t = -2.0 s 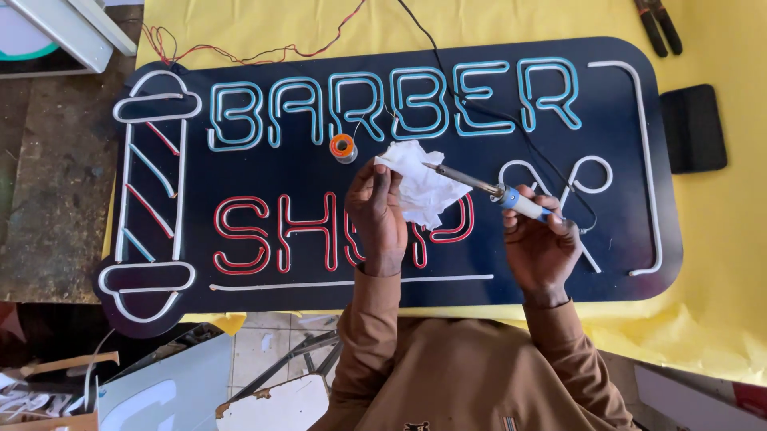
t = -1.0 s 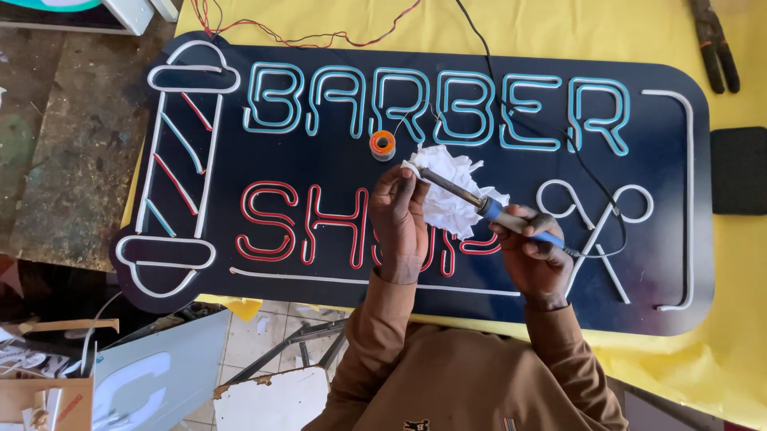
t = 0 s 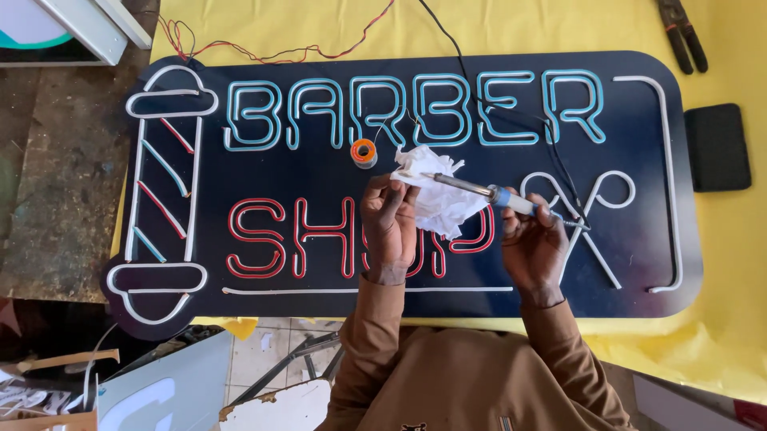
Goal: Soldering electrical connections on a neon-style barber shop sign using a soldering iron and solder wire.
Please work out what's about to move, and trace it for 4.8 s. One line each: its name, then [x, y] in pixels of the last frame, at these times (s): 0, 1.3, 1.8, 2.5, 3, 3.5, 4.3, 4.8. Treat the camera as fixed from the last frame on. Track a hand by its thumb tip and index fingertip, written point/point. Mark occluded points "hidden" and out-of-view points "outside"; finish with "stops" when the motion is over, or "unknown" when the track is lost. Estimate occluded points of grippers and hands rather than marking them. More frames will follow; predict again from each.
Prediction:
blue-handled soldering iron: [497, 195] [568, 199] [557, 197] [538, 165] [545, 187] [533, 190] [541, 191] [543, 192]
left hand: [400, 184]/[393, 181] [411, 171]/[405, 165] [421, 201]/[435, 198] [452, 231]/[464, 228] [455, 234]/[468, 232] [450, 235]/[470, 233] [463, 229]/[468, 234] [464, 229]/[467, 234]
right hand: [541, 212]/[532, 197] [601, 222]/[595, 208] [594, 217]/[585, 202] [582, 176]/[571, 167] [589, 203]/[577, 192] [577, 204]/[564, 192] [585, 206]/[572, 196] [587, 209]/[574, 198]

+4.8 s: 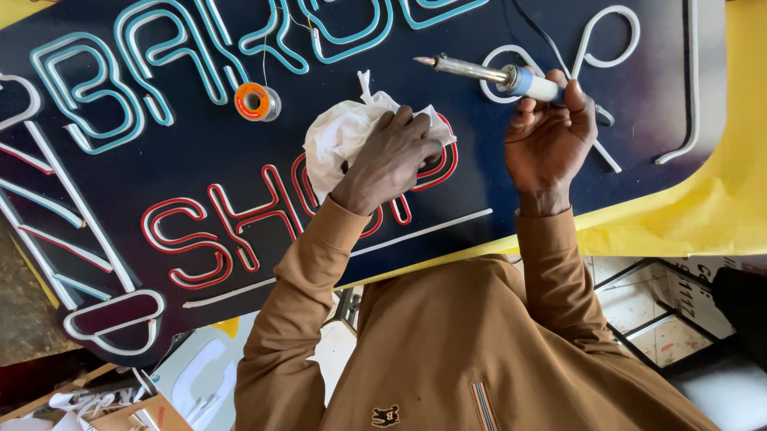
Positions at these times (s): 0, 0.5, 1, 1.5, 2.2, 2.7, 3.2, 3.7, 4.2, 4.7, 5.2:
blue-handled soldering iron: [511, 78] [516, 78] [515, 77] [517, 77] [515, 78] [515, 80] [518, 80] [518, 81] [526, 82] [519, 85] [541, 79]
right hand: [572, 88]/[553, 76] [578, 87]/[558, 75] [577, 87]/[558, 75] [579, 87]/[559, 75] [577, 86]/[558, 76] [577, 90]/[557, 79] [579, 92]/[560, 80] [580, 92]/[561, 80] [585, 95]/[567, 82] [580, 95]/[561, 84] [599, 96]/[582, 83]

